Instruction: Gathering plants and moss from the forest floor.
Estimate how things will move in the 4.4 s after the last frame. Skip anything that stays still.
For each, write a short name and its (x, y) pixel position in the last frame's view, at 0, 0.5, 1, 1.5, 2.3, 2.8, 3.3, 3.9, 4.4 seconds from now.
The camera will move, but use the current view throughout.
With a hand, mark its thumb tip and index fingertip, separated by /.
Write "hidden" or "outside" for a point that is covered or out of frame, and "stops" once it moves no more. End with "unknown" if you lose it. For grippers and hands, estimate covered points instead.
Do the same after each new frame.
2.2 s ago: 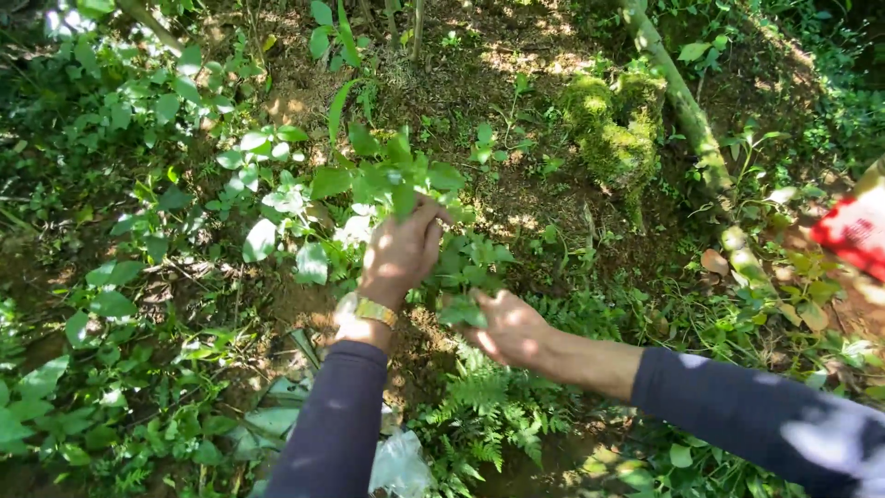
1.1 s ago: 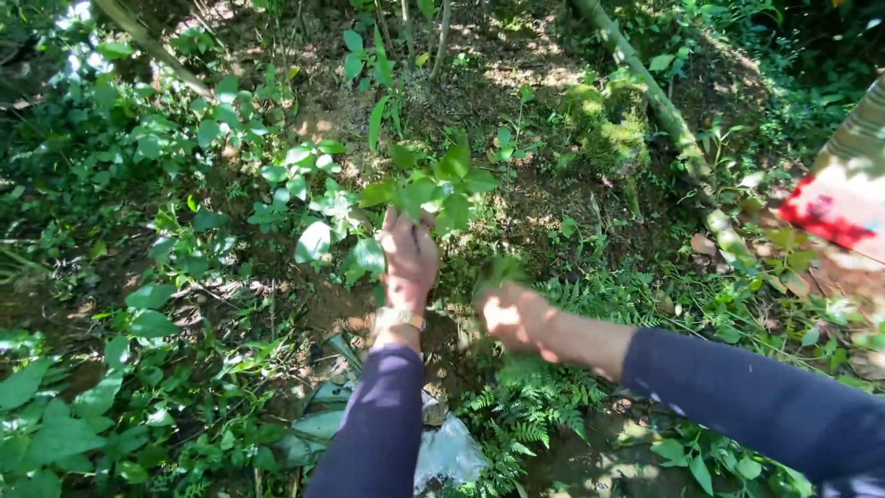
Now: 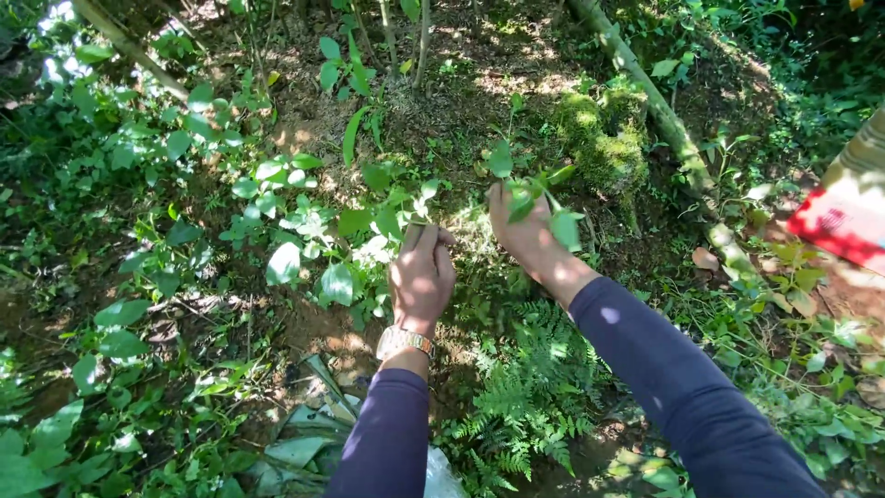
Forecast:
broad-leaved weed sprig: (539, 201) (579, 185) (581, 171) (624, 218) hidden hidden hidden hidden hidden
left hand: (435, 240)/(445, 241) (485, 227)/(491, 230) (466, 220)/(478, 223) (491, 230)/(500, 234) (507, 235)/(515, 237) (521, 242)/(528, 245) (523, 243)/(530, 248) (541, 255)/(548, 259) (553, 261)/(560, 268)
right hand: (505, 226)/(483, 190) (550, 193)/(533, 172) (524, 182)/(515, 157) (630, 251)/(634, 229) (553, 274)/(559, 280) (542, 193)/(533, 179) (574, 246)/(598, 224) (577, 278)/(578, 267) (584, 283)/(600, 289)

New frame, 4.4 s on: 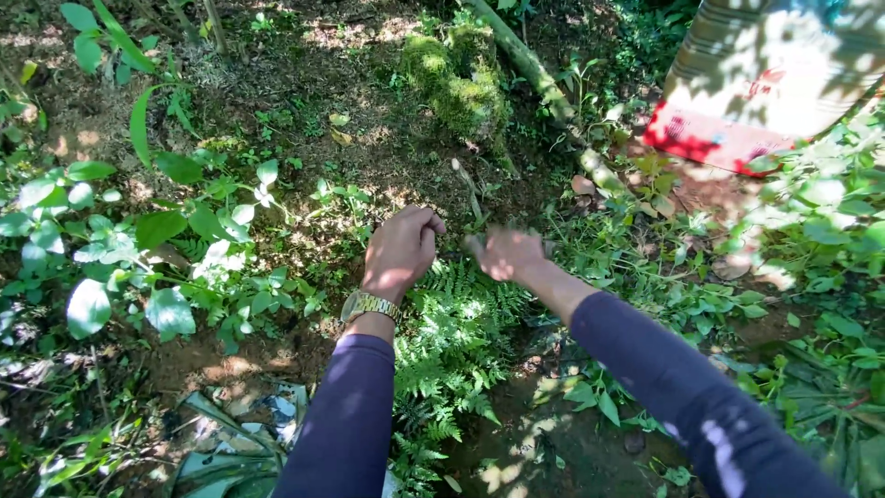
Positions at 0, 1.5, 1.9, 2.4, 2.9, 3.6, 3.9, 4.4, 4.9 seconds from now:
fern frond: (449, 277) (449, 277) (449, 277) (506, 263) (529, 253) stops
bunch of fern fronds: (449, 332) (449, 332) (449, 332) (449, 332) (449, 332) (449, 332) (414, 356) (435, 381) (435, 381)
left hand: (427, 229)/(437, 234) (427, 223)/(439, 226) (416, 228)/(427, 230) (392, 235)/(406, 235) (395, 241)/(411, 244) (371, 245)/(388, 245) (351, 255)/(369, 251) (381, 252)/(394, 253) (372, 255)/(388, 252)
right hand: (472, 239)/(492, 239) (482, 288)/(494, 290) (510, 251)/(537, 229) (525, 272)/(522, 263) (481, 329)/(485, 326) (447, 363)/(451, 320) (447, 350)/(445, 347) (466, 336)/(441, 279) (448, 330)/(423, 318)

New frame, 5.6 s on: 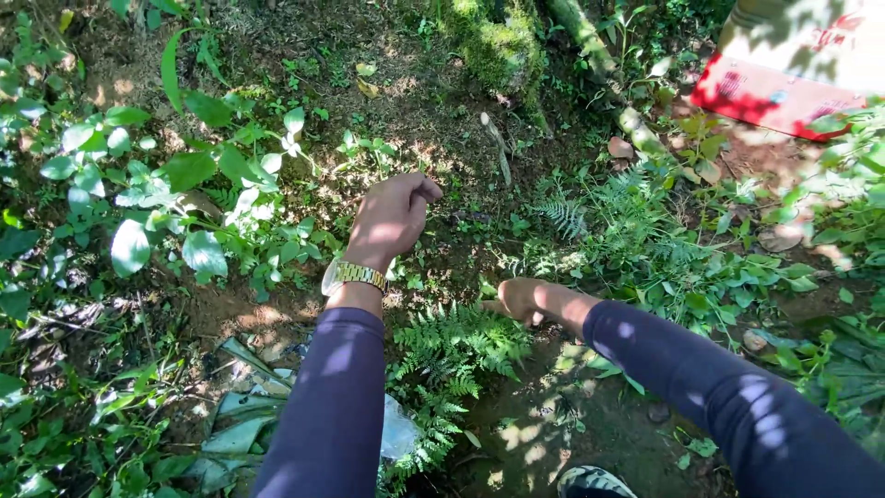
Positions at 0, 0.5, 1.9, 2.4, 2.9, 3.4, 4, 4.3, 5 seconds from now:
small fern sprig: hidden hidden (436, 353) (436, 353) (507, 333) hidden hidden hidden hidden
left hand: (416, 197)/(435, 197) (417, 198)/(432, 198) (418, 204)/(433, 203) (413, 202)/(428, 198) (422, 201)/(439, 202) (430, 207)/(444, 208) (442, 198)/(456, 198) (442, 200)/(456, 202) (450, 203)/(463, 204)
right hand: (510, 308)/(518, 313) (606, 252)/(606, 234) (464, 349)/(476, 348) (454, 353)/(491, 368) (509, 321)/(524, 320) (504, 339)/(500, 335) (530, 327)/(524, 319) (586, 238)/(599, 222) (539, 207)/(539, 216)

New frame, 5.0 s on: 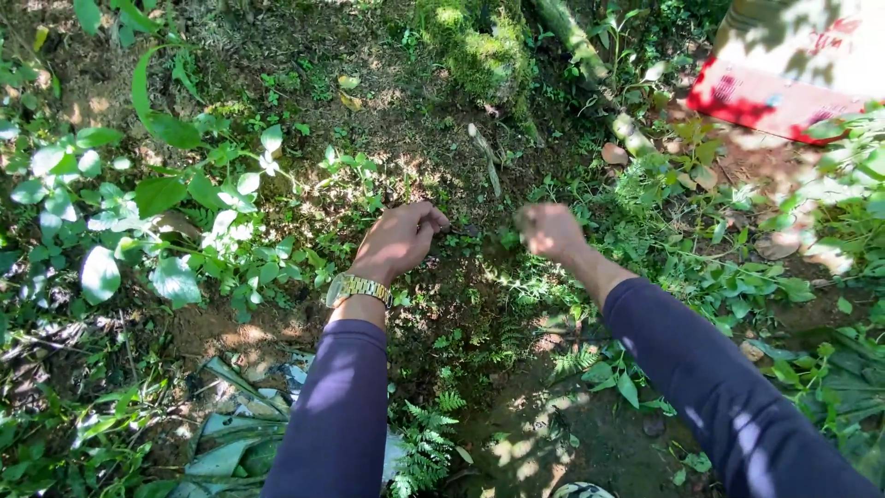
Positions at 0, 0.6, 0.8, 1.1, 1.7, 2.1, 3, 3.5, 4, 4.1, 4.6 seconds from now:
left hand: (428, 225)/(442, 225) (443, 218)/(455, 220) (455, 209)/(466, 211) (480, 211)/(491, 215) (466, 207)/(479, 207) (465, 201)/(476, 202) (419, 216)/(432, 214) (411, 222)/(425, 220) stops
right hand: (523, 221)/(524, 229) (537, 209)/(537, 208) (566, 202)/(584, 176) (526, 220)/(532, 198) (579, 195)/(582, 204) (493, 259)/(496, 237) (444, 252)/(467, 224) (471, 222)/(499, 217) (458, 214)/(478, 213) (463, 203)/(476, 209) (446, 215)/(462, 219)

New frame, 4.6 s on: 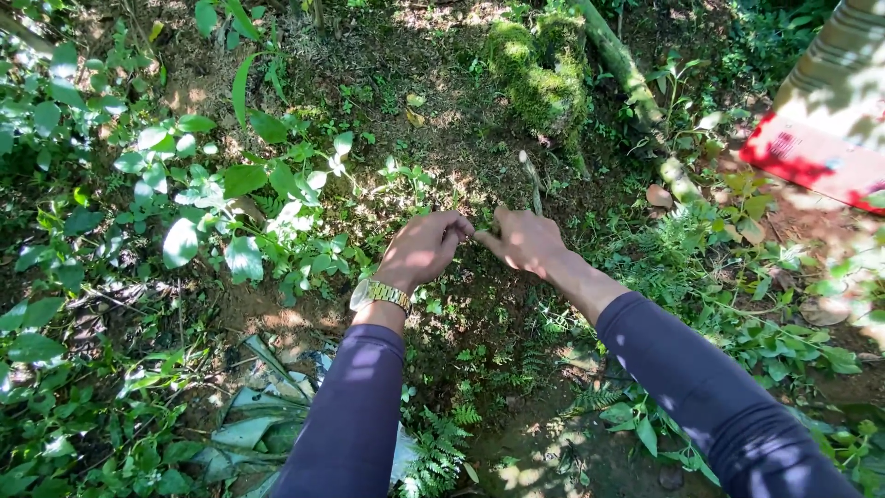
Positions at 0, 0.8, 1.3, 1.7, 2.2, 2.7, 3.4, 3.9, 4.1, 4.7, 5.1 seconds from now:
small pale seedling: (405, 173) (405, 173) (405, 173) (394, 176) (383, 175) hidden hidden hidden hidden hidden hidden
tall green-leaved plant: (265, 166) (265, 166) (265, 166) (265, 166) (265, 166) (265, 166) (265, 166) (358, 76) (429, 112) hidden hidden
left hand: (453, 234)/(465, 238) (384, 218)/(393, 219) (351, 230)/(364, 229) (351, 234)/(363, 234) (350, 236)/(362, 235) (352, 240)/(363, 238) (322, 240)/(333, 236) stops
right hand: (486, 232)/(500, 238) (444, 223)/(450, 220) (412, 216)/(413, 205) (401, 204)/(406, 188) (375, 193)/(379, 166) (400, 216)/(419, 206) (423, 173)/(426, 164) (375, 171)/(369, 174) (383, 165)/(380, 167) (350, 251)/(363, 211) (372, 226)/(402, 240)

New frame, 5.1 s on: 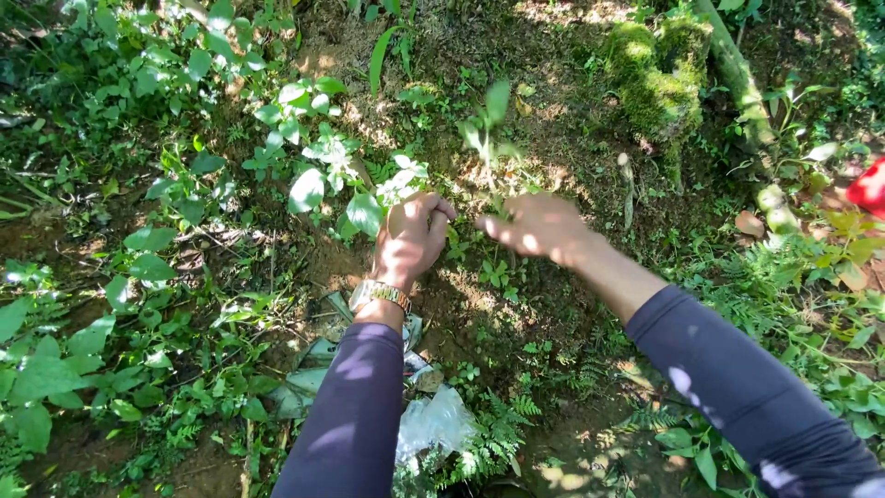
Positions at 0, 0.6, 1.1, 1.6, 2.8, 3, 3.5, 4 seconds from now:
thin leafy stem: (487, 138) (430, 158) (459, 163) (512, 210) hidden hidden hidden hidden
left hand: (438, 211)/(447, 210) (424, 212)/(432, 215) (440, 199)/(441, 200) (460, 212)/(464, 217) (475, 223)/(485, 224) (469, 222)/(478, 223) (452, 221)/(460, 224) (448, 222)/(458, 224)
right hand: (485, 210)/(508, 229) (462, 213)/(478, 215) (493, 219)/(499, 224) (530, 270)/(546, 283) (523, 245)/(539, 230) (532, 220)/(538, 231) (496, 233)/(501, 226) (488, 250)/(506, 264)

